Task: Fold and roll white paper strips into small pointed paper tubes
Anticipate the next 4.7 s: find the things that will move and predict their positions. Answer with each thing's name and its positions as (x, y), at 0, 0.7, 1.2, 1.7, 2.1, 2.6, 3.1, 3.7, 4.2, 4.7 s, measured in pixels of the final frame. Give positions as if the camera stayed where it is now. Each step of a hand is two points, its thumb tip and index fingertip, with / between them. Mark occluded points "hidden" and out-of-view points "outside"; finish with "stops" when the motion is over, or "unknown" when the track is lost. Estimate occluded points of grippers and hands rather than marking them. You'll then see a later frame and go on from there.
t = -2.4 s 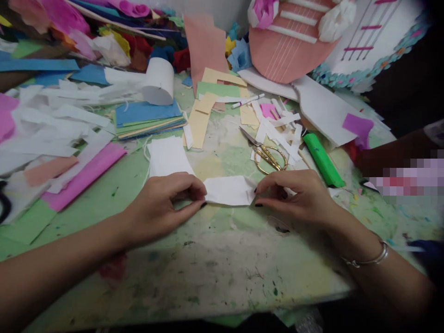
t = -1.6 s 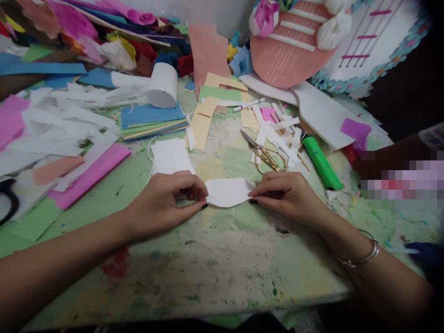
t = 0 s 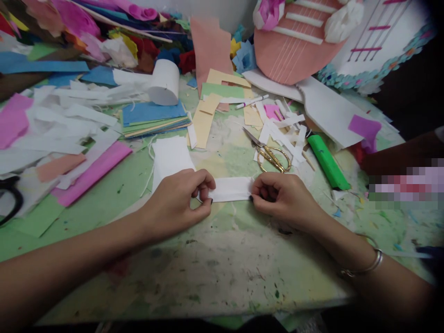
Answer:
left hand: (205, 198)/(212, 191) (207, 197)/(226, 204) (216, 222)/(223, 210) (214, 228)/(227, 205) (210, 229)/(222, 206) (205, 227)/(220, 201) (204, 224)/(223, 198) (204, 222)/(216, 200) (204, 222)/(227, 197) (205, 222)/(231, 197)
right hand: (258, 199)/(256, 201) (258, 196)/(242, 199) (250, 214)/(250, 218) (253, 219)/(236, 198) (260, 219)/(246, 209) (253, 213)/(245, 199) (254, 214)/(246, 197) (262, 209)/(252, 204) (262, 210)/(253, 209) (255, 212)/(237, 196)

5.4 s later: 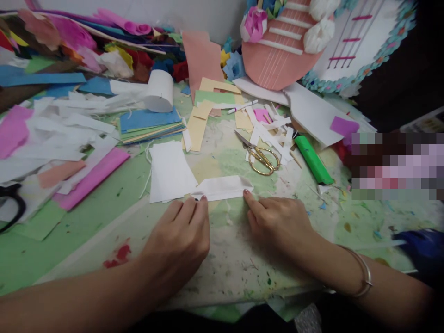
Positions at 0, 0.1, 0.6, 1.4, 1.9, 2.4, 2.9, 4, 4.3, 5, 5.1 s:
white paper strip: (223, 187) (222, 188) (222, 188) (219, 191) (217, 196) (219, 170) (223, 173) (223, 175) stops
left hand: (201, 219)/(208, 200) (200, 220)/(205, 201) (198, 224)/(195, 229) (173, 160)/(165, 179) (183, 164)/(175, 179) (183, 155)/(189, 159) (208, 193)/(196, 176) (202, 186)/(197, 184) (201, 185)/(200, 183) (201, 186)/(204, 184) (201, 186)/(204, 183)
right hand: (255, 207)/(245, 193) (255, 206)/(245, 194) (254, 208)/(244, 194) (202, 184)/(200, 179) (207, 190)/(203, 193) (232, 152)/(231, 140) (253, 171)/(245, 162) (245, 185)/(241, 178) (248, 186)/(241, 180) stops

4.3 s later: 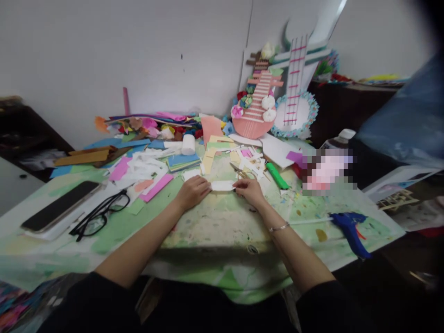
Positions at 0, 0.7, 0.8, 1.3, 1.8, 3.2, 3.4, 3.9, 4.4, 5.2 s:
left hand: (211, 188)/(210, 188) (211, 188)/(213, 188) (211, 189)/(213, 187) (211, 188)/(214, 187) (211, 188)/(215, 185) (211, 186)/(211, 187) (210, 187)/(211, 188) (210, 188)/(210, 189) (210, 188)/(214, 189) (215, 195)/(219, 189)

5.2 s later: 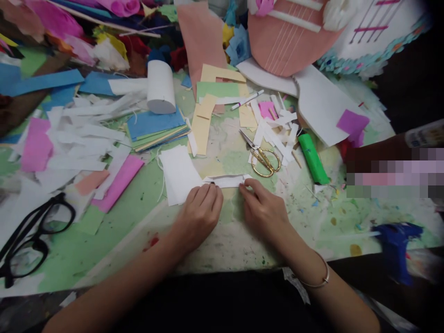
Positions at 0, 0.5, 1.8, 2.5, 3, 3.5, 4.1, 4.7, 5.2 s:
left hand: (216, 201)/(221, 188) (217, 204)/(228, 185) (208, 205)/(212, 187) (218, 207)/(225, 189) (218, 207)/(218, 185) (219, 196)/(217, 178) (209, 189)/(216, 183) (216, 188)/(224, 182) (218, 182)/(217, 184)
right hand: (249, 195)/(239, 187) (248, 207)/(233, 185) (256, 205)/(247, 186) (238, 208)/(228, 188) (243, 206)/(245, 186) (245, 200)/(242, 190) (252, 189)/(243, 183) (250, 184)/(241, 181) (252, 181)/(243, 180)

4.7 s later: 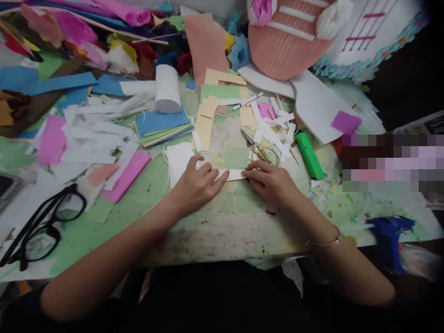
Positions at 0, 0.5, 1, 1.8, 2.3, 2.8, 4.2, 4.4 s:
white paper strip: (232, 174) (232, 173) (232, 172) (232, 173) (229, 172) (226, 173) (228, 173) (218, 141)
left hand: (219, 181)/(226, 176) (220, 175)/(220, 178) (215, 169)/(213, 172) (217, 174)/(213, 172) (216, 169)/(218, 169) (211, 166)/(215, 167) (197, 145)/(197, 144) (185, 128)/(185, 121)
right hand: (250, 178)/(242, 175) (252, 175)/(244, 174) (251, 172)/(249, 174) (252, 173)/(246, 172) (245, 174)/(241, 173) (243, 176)/(240, 177) (228, 171)/(222, 168) (216, 139)/(210, 132)

